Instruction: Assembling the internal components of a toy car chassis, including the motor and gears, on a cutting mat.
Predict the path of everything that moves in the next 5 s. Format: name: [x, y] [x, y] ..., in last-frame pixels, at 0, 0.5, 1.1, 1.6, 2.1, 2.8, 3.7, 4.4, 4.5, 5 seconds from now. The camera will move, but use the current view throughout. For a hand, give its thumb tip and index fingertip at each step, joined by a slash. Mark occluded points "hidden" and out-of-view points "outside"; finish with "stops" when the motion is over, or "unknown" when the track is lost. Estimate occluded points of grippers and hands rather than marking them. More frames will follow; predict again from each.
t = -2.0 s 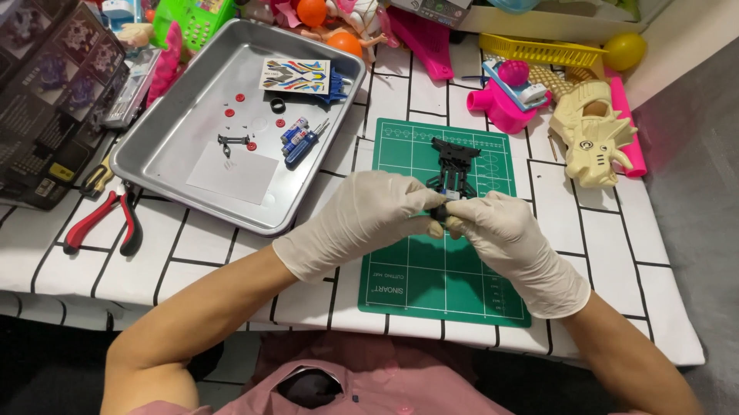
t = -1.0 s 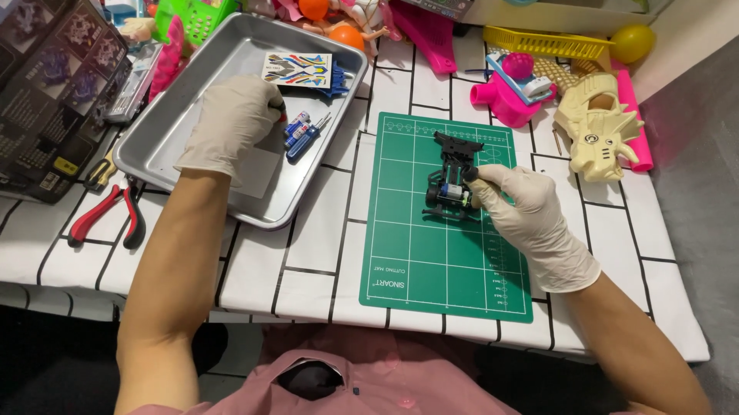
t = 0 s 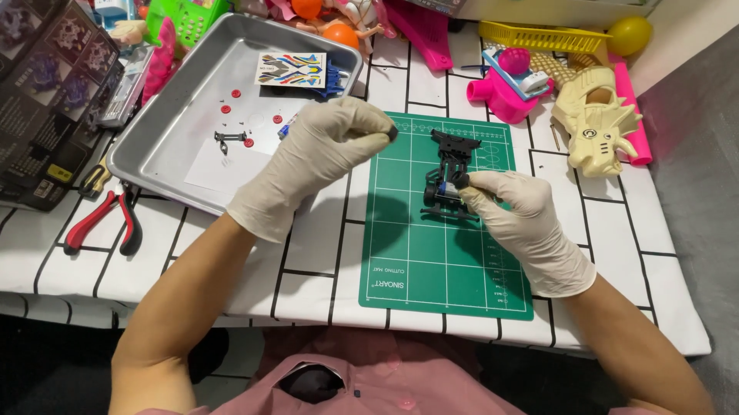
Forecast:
black rubber tire: [391, 133] [433, 178] [446, 195] [445, 202] [443, 209] stops
small black wheel with axle: [460, 181] [452, 194] [452, 201] [449, 205] [446, 211] stops
left hand: [387, 139]/[396, 129] [430, 183]/[431, 162] [442, 205]/[446, 175] [444, 214]/[448, 186] [437, 219]/[442, 194] [433, 220]/[439, 193] [441, 218]/[448, 190] [437, 218]/[446, 190] [449, 231]/[457, 191] [438, 222]/[447, 190]
right hand: [455, 186]/[455, 182] [456, 197]/[458, 194] [455, 201]/[457, 202] [450, 204]/[452, 206] [451, 212]/[450, 213] stops

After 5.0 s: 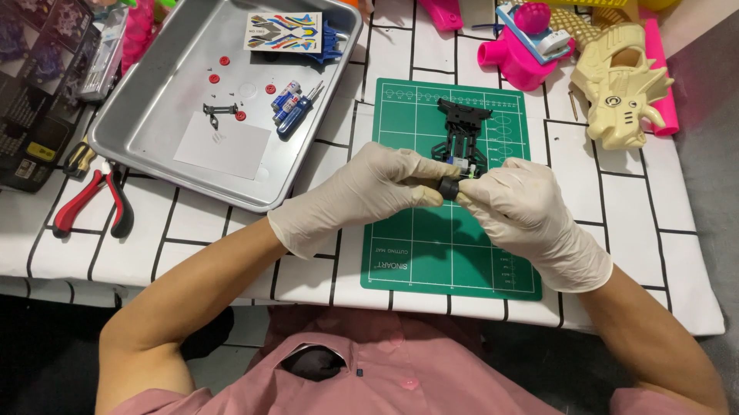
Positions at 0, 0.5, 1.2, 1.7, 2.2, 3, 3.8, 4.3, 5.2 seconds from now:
left hand: [444, 201]/[454, 167] [446, 201]/[458, 168] [444, 194]/[454, 164] [447, 194]/[456, 162] [450, 190]/[454, 161] [443, 195]/[449, 168] [441, 195]/[447, 174] [441, 191]/[453, 174] [435, 189]/[452, 167]
right hand: [459, 185]/[460, 192] [458, 187]/[457, 190] [460, 185]/[457, 186] [462, 184]/[461, 186] [458, 180]/[457, 171] [453, 184]/[455, 192] [452, 184]/[453, 191] [449, 189]/[453, 199] [453, 188]/[452, 188]

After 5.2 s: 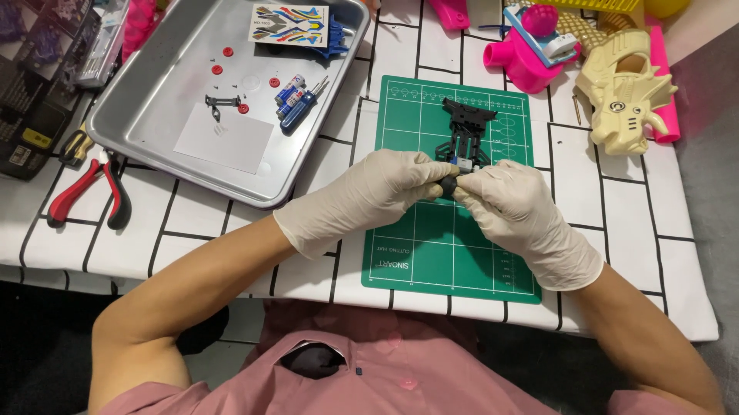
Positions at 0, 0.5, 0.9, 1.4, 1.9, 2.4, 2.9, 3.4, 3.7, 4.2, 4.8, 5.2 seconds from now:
left hand: [439, 189]/[457, 167] [448, 187]/[458, 160] [444, 198]/[454, 170] [451, 199]/[461, 161] [447, 199]/[452, 174] [450, 192]/[455, 165] [447, 196]/[450, 172] [453, 191]/[460, 159] [443, 188]/[454, 166] [445, 189]/[454, 166] [447, 189]/[454, 171] [447, 196]/[452, 175]
right hand: [457, 188]/[456, 188] [458, 186]/[460, 189] [459, 188]/[457, 194] [461, 191]/[459, 199] [459, 196]/[455, 204] [460, 182]/[459, 178] [457, 199]/[449, 203] [469, 188]/[461, 196] [458, 189]/[456, 186] [459, 185]/[457, 186] [459, 192]/[458, 191] [457, 192]/[457, 194]

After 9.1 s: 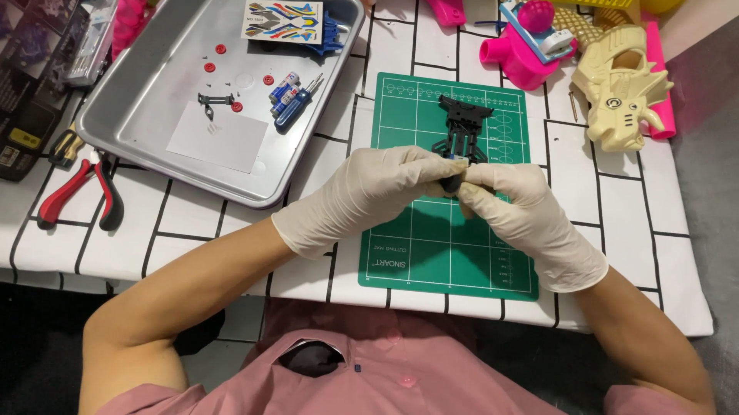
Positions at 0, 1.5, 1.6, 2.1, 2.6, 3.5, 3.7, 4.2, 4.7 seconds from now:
black rubber tire: [451, 182] [451, 187] [454, 183] [450, 181] hidden hidden [475, 175] hidden hidden
small black wheel with axle: [453, 182] [452, 187] [455, 183] [451, 181] hidden hidden [475, 175] hidden hidden
left hand: [439, 188]/[447, 168] [446, 195]/[446, 174] [447, 192]/[455, 168] [446, 185]/[456, 164] [445, 172]/[460, 145] [446, 183]/[460, 140] [453, 182]/[467, 145] [243, 42]/[262, 19] [244, 41]/[253, 25]
right hand: [459, 187]/[453, 188] [452, 193]/[455, 193] [459, 187]/[458, 186] [455, 196]/[448, 194] [446, 179]/[442, 160] [441, 184]/[452, 172] [462, 171]/[466, 161] [516, 125]/[509, 126] [514, 123]/[510, 124]

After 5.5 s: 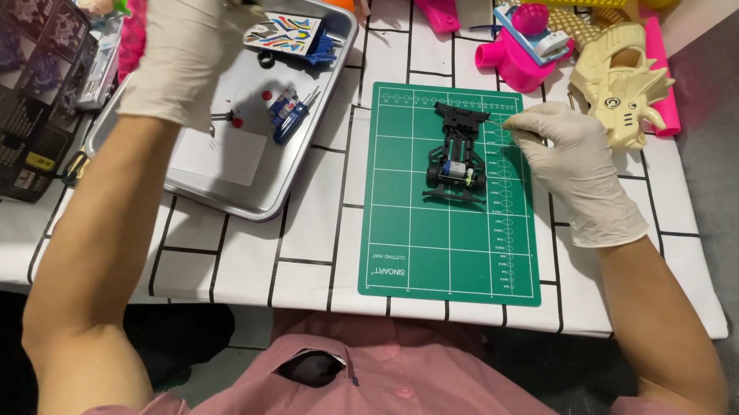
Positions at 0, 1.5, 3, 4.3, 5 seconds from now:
black toy car chassis: [457, 153] [442, 161] [438, 159] [443, 166] [443, 167]
small black wheel with axle: [540, 139] [517, 151] [510, 154] [500, 147] [495, 147]
right hand: [516, 130]/[506, 122] [498, 142]/[486, 138] [488, 151]/[479, 142] [479, 145]/[480, 138] [477, 150]/[479, 139]

